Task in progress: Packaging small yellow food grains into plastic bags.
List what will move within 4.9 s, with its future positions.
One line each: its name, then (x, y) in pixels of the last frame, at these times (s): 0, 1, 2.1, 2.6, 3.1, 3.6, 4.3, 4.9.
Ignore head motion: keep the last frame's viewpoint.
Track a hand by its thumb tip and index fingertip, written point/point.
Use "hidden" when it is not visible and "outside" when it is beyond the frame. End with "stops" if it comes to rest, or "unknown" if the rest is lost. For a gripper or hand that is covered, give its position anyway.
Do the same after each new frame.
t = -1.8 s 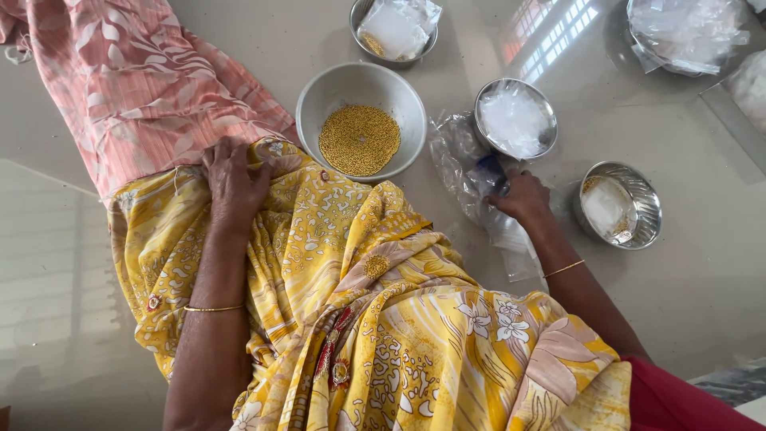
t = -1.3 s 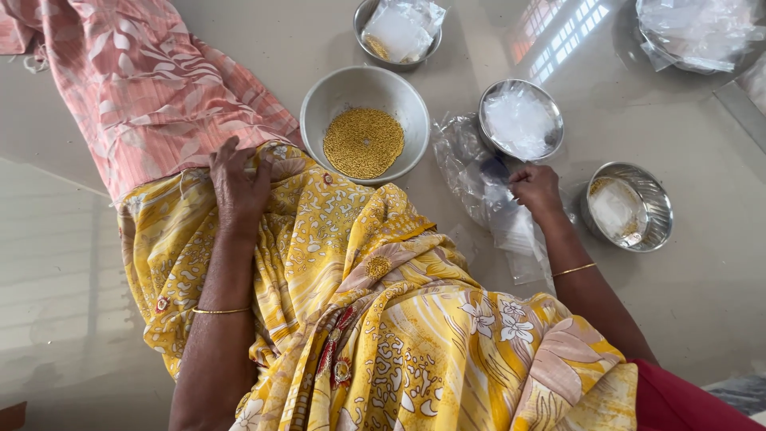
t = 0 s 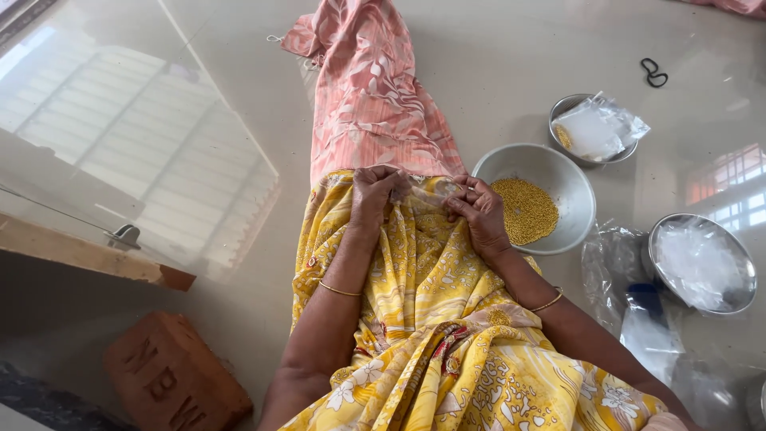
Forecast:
small clear plastic bag: (429, 192) (427, 196) (443, 199) (439, 188) (437, 196) (478, 181) (518, 192) (517, 199)
left hand: (403, 171)/(405, 178) (431, 199)/(419, 199) (451, 216)/(438, 193) (426, 212)/(445, 205) (427, 206)/(440, 191) (464, 171)/(481, 162) (501, 207)/(500, 195) (499, 187)/(513, 184)
right hand: (452, 199)/(455, 180) (429, 211)/(432, 214) (436, 203)/(449, 211) (443, 200)/(450, 212) (451, 198)/(454, 203) (498, 228)/(508, 218) (542, 196)/(534, 183) (552, 202)/(537, 191)

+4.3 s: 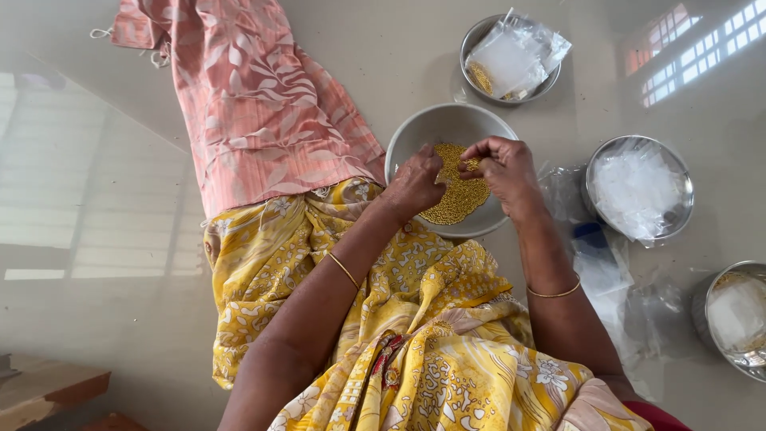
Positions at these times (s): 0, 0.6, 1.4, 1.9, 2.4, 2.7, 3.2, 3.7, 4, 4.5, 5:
small clear plastic bag: (448, 175) (446, 185) (434, 178) (454, 194) (444, 182) (449, 168) (448, 187) (497, 75) (499, 73) (501, 61) (501, 61)
left hand: (440, 185)/(437, 172) (432, 165)/(446, 160) (440, 208)/(435, 194) (435, 188)/(437, 194) (424, 163)/(431, 176) (428, 158)/(435, 165) (436, 176)/(434, 178) (433, 179)/(429, 184) (433, 177)/(428, 183) (438, 171)/(435, 176) (433, 174)/(425, 180)
right hand: (477, 167)/(466, 156) (490, 168)/(473, 160) (454, 191)/(459, 187) (465, 180)/(458, 173) (466, 187)/(456, 182) (466, 182)/(463, 179) (465, 182)/(464, 178) (511, 69)/(513, 64) (500, 86)/(525, 59) (573, 163)/(575, 162) (596, 261)/(609, 236)

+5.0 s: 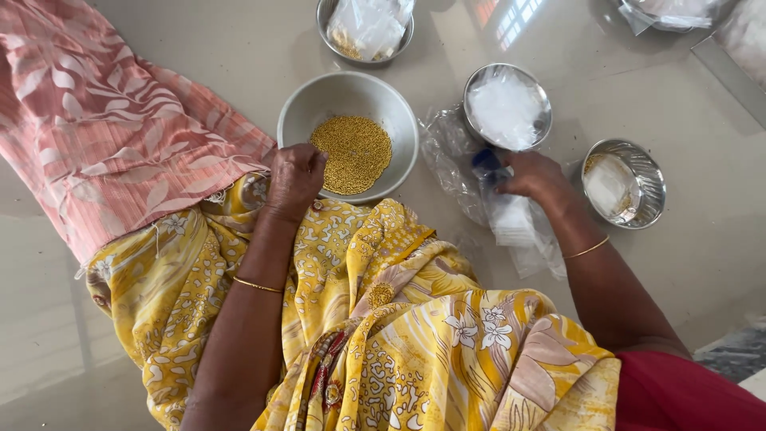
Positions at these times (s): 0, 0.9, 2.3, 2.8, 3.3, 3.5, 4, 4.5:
small clear plastic bag: (497, 192) (522, 174) (375, 193) (329, 159) (325, 149) (330, 153) (331, 160) (346, 163)
left hand: (325, 152)/(319, 160) (325, 162)/(320, 168) (351, 194)/(360, 188) (299, 159)/(302, 142) (303, 153)/(309, 138) (306, 160)/(313, 157) (315, 161)/(323, 151) (337, 160)/(325, 159)
right hand: (499, 189)/(503, 164) (536, 171)/(535, 167) (382, 184)/(393, 196) (360, 152)/(369, 149) (356, 179)/(348, 175) (367, 151)/(359, 148) (344, 134)/(322, 134) (364, 161)/(353, 136)

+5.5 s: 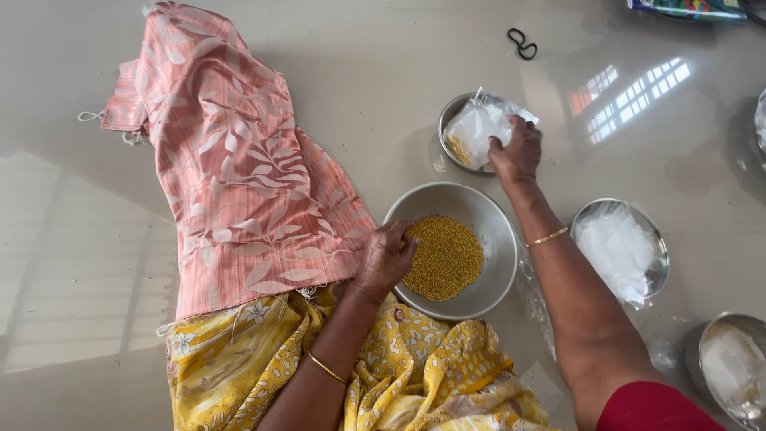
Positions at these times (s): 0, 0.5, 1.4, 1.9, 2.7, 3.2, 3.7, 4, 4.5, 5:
small clear plastic bag: (541, 389) (541, 389) (541, 389) (543, 381) (416, 290) (411, 289) (423, 283) (421, 305) (420, 308) (414, 299)
left hand: (417, 238)/(413, 226) (422, 228)/(420, 221) (406, 234)/(405, 233) (393, 243)/(393, 243) (409, 249)/(413, 242) (393, 235)/(396, 241) (415, 252)/(402, 241) (434, 275)/(419, 263) (423, 267)/(421, 267) (403, 261)/(408, 248)
right hand: (493, 139)/(512, 117) (638, 300)/(633, 299) (575, 338)/(596, 312) (516, 360)/(529, 349) (427, 253)/(419, 246) (444, 255)/(427, 256) (436, 245)/(439, 252) (422, 255)/(432, 265) (423, 257)/(423, 268) (430, 260)/(438, 261)

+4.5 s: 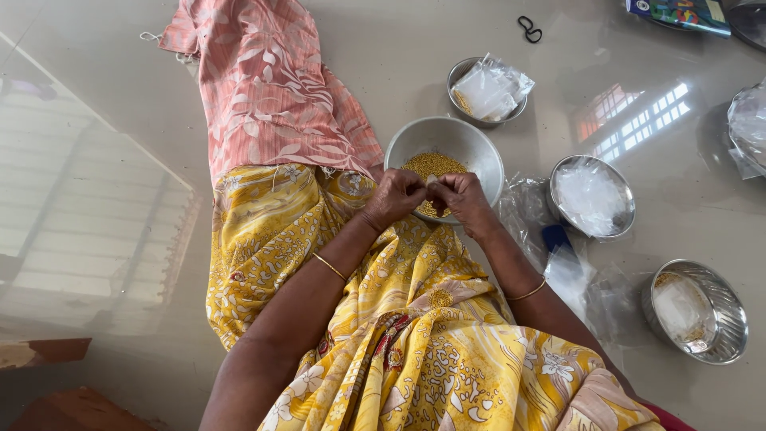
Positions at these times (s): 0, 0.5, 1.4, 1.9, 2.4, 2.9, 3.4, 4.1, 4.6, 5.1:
small clear plastic bag: (430, 188) (425, 187) (425, 181) (435, 180) (439, 184) (434, 184) (487, 115) (472, 93) (487, 76) (487, 76)
left hand: (428, 193)/(427, 194) (411, 189)/(416, 177) (413, 174)/(423, 169) (428, 193)/(424, 185) (431, 184)/(415, 188) (428, 183)/(417, 181) (424, 182)/(421, 182) (428, 179)/(422, 182) (436, 181)/(428, 182) (429, 186)/(423, 183)
right hand: (429, 185)/(428, 196) (434, 192)/(441, 195) (423, 212)/(425, 205) (453, 173)/(443, 171) (456, 181)/(443, 166) (438, 189)/(434, 182) (489, 122)/(492, 119) (458, 89)/(473, 77) (552, 162)/(550, 160) (561, 278)/(570, 247)

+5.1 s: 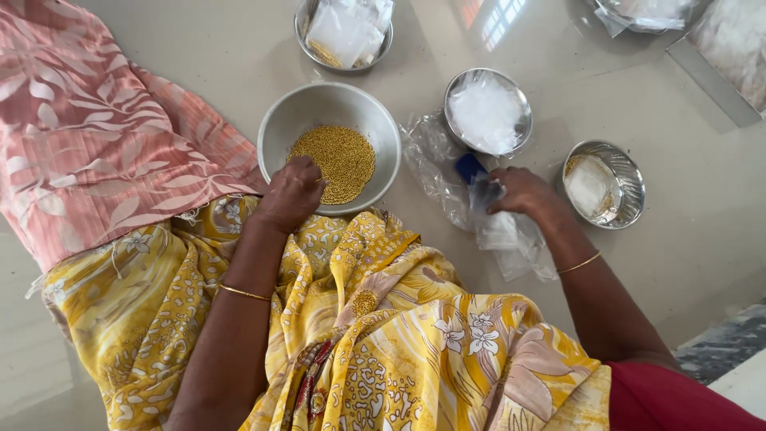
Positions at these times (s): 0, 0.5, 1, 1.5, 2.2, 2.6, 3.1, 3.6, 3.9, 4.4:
small clear plastic bag: (486, 195) (487, 190) (414, 154) (313, 158) (311, 162) (315, 191) (327, 184) (312, 180) (324, 184) (330, 183)
left hand: (326, 182)/(319, 181) (320, 184)/(313, 184) (320, 174)/(317, 174) (293, 168)/(301, 172) (317, 158)/(283, 142) (294, 174)/(287, 154) (291, 174)/(302, 166) (290, 177)/(297, 163) (300, 178)/(306, 172) (304, 172)/(310, 173)
right hand: (491, 214)/(490, 180) (498, 191)/(503, 170) (426, 140)/(428, 144) (335, 161)/(333, 160) (330, 183)/(340, 180) (323, 202)/(339, 197) (340, 147)/(346, 163) (339, 189)/(332, 185) (340, 150)/(333, 151) (346, 148)/(328, 141)

